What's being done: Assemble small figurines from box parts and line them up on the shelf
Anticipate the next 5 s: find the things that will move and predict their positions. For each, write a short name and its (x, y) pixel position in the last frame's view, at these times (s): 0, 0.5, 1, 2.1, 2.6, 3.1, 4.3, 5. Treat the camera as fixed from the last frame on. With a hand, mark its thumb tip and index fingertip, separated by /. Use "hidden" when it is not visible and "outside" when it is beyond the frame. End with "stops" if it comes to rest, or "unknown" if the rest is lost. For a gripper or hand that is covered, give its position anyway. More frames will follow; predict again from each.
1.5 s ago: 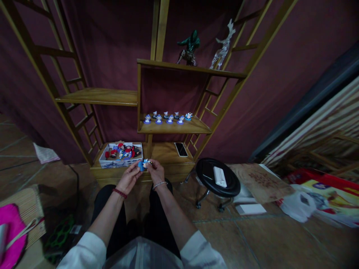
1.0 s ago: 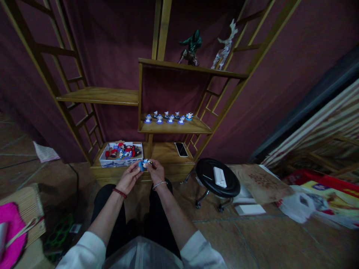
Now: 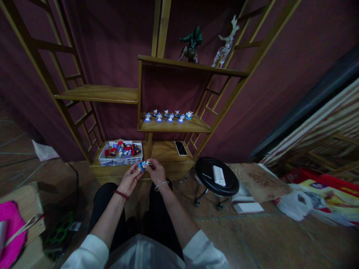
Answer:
left hand: (141, 169)/(140, 162) (140, 169)/(140, 165) (139, 170)/(139, 167) (140, 172)/(140, 168) (138, 173)/(138, 169) (140, 172)/(139, 168) (145, 169)/(144, 165) (144, 167)/(143, 162)

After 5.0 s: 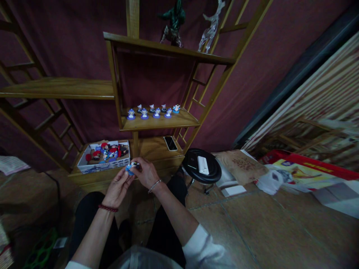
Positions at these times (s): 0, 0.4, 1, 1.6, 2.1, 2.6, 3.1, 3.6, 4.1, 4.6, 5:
small white figurine with light blue base: (130, 168) (130, 167) (129, 165) (129, 166) (124, 170) (120, 165) (128, 156) (127, 152) (129, 150) stops
left hand: (129, 172)/(128, 167) (129, 172)/(128, 165) (130, 173)/(127, 164) (130, 174)/(127, 164) (123, 178)/(121, 169) (120, 173)/(118, 163) (130, 163)/(125, 154) (125, 155)/(125, 149) (129, 155)/(126, 150) stops
right hand: (132, 168)/(130, 163) (131, 168)/(130, 162) (132, 168)/(132, 161) (131, 167)/(133, 162) (126, 171)/(126, 165) (123, 166)/(123, 159) (131, 156)/(131, 151) (130, 152)/(130, 147) (131, 151)/(132, 146) stops

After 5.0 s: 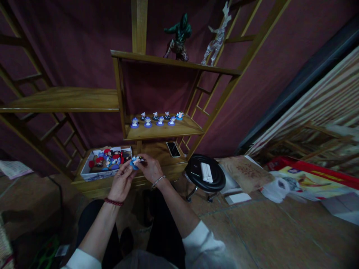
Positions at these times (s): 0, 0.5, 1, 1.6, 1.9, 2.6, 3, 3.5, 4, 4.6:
small white figurine with light blue base: (135, 162) (135, 162) (136, 161) (138, 161) (138, 160) (141, 157) (146, 156) (150, 154) (156, 150) (159, 150)
left hand: (133, 166)/(131, 161) (134, 166)/(132, 159) (134, 165)/(133, 160) (136, 164)/(135, 160) (135, 163)/(135, 160) (138, 160)/(138, 158) (143, 159)/(142, 157) (147, 157)/(146, 155) (154, 155)/(151, 152) (158, 154)/(156, 151)
right hand: (137, 163)/(136, 157) (138, 163)/(137, 156) (137, 163)/(137, 155) (140, 162)/(138, 155) (139, 161)/(138, 154) (141, 159)/(141, 155) (147, 157)/(145, 152) (151, 155)/(149, 151) (156, 152)/(155, 149) (158, 150)/(157, 149)

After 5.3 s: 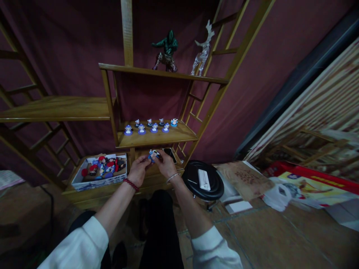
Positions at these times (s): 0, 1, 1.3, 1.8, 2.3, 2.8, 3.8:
small white figurine with light blue base: (153, 156) (163, 149) (164, 149) (163, 149) (164, 148) (173, 142) (180, 131)
left hand: (153, 159)/(151, 156) (163, 154)/(162, 152) (166, 154)/(165, 150) (166, 153)/(164, 151) (166, 152)/(166, 148) (164, 145)/(169, 143) (177, 142)/(180, 135)
right hand: (153, 156)/(152, 152) (164, 148)/(163, 146) (165, 148)/(163, 146) (164, 149)/(162, 146) (165, 147)/(163, 144) (173, 142)/(172, 139) (179, 131)/(178, 129)

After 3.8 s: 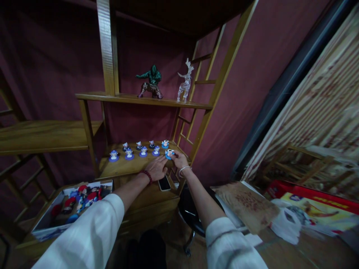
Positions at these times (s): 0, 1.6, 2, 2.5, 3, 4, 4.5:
left hand: (167, 169)/(170, 159) (174, 167)/(170, 157) stops

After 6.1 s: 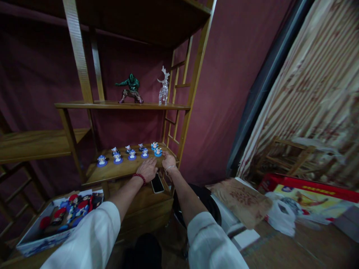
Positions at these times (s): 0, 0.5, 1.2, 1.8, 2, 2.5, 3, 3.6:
left hand: (157, 168)/(157, 160) (157, 169)/(157, 160) (154, 176)/(157, 163) (150, 187)/(156, 172) (143, 195)/(152, 182) (109, 220)/(116, 211) (74, 233)/(84, 223) (72, 240)/(81, 225)
right hand: (165, 161)/(161, 153) (165, 162)/(161, 154) (166, 165)/(161, 155) (158, 177)/(152, 168) (150, 185)/(143, 178) (114, 209)/(108, 204) (86, 225)/(79, 221) (86, 221)/(79, 219)

